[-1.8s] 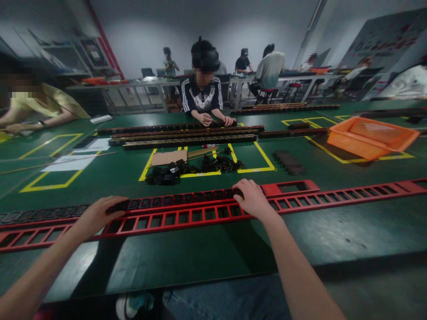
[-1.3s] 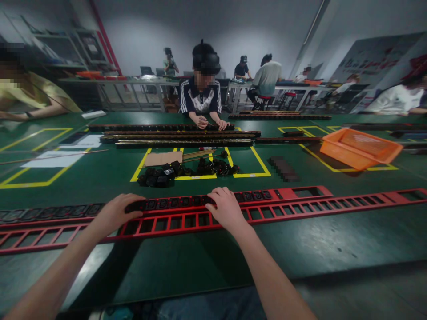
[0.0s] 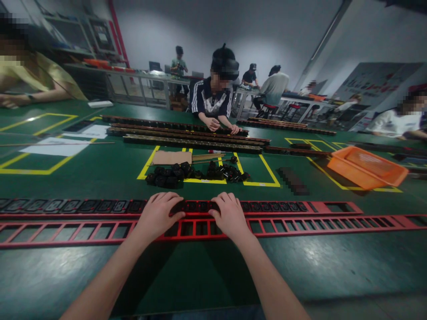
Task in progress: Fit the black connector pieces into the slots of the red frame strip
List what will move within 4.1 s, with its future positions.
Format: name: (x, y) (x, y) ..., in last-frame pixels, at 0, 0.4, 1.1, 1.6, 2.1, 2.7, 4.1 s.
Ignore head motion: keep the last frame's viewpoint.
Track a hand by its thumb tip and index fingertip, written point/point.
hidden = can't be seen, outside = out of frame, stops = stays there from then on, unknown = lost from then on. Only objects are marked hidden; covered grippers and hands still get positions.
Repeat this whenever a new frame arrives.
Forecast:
red frame strip filled with black connectors: (193, 209) (189, 207) (177, 207) (180, 207) (193, 204) (199, 204) (189, 203)
left hand: (180, 211)/(181, 200) (170, 208)/(172, 199) (143, 214)/(151, 194) (115, 214)/(128, 202) unknown
right hand: (210, 208)/(210, 202) (211, 206)/(211, 200) (215, 208)/(215, 196) (215, 209)/(215, 196) (229, 208)/(230, 197) (224, 206)/(227, 196) (239, 217)/(241, 219)

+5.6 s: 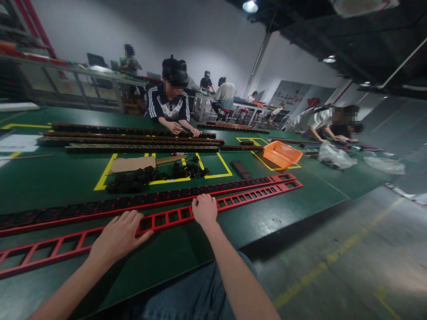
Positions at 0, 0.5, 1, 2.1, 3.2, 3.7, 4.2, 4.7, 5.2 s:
empty red frame strip: (160, 220) (160, 220) (153, 224) stops
left hand: (151, 230)/(142, 222) (151, 230)/(141, 221) (152, 228)/(142, 220) (148, 225)/(141, 213) (143, 216)/(138, 225) (130, 209)/(135, 216) unknown
right hand: (196, 199)/(196, 203) (197, 199)/(197, 203) (197, 199)/(196, 203) (197, 199)/(200, 193) (198, 200)/(199, 198) (199, 200)/(200, 197) (203, 191)/(201, 199) (204, 190)/(208, 186) (209, 188)/(212, 182)

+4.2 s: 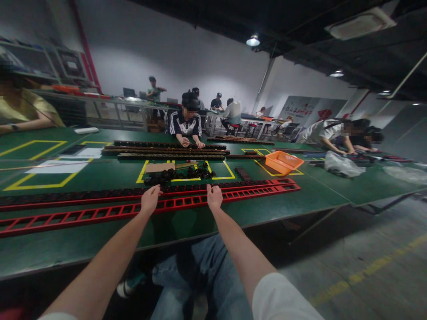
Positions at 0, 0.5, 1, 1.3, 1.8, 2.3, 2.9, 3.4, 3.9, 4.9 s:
right hand: (210, 185)/(209, 193) (210, 186)/(214, 184) (214, 185)/(217, 181) (214, 191)/(214, 183) (213, 190)/(213, 183) (213, 191)/(213, 182) (214, 194)/(212, 187) (212, 191)/(212, 185) (207, 191)/(206, 188) (194, 178)/(195, 171)

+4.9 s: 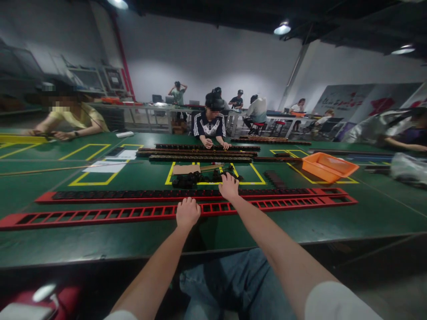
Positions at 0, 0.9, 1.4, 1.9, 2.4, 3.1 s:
black connector piece: hidden hidden (194, 175) (219, 188) (244, 196) (232, 205)
right hand: (221, 183)/(222, 176) (189, 184)/(188, 177) (194, 185)/(190, 181) (218, 193)/(216, 185) (241, 195)/(245, 190) (229, 208)/(230, 198)

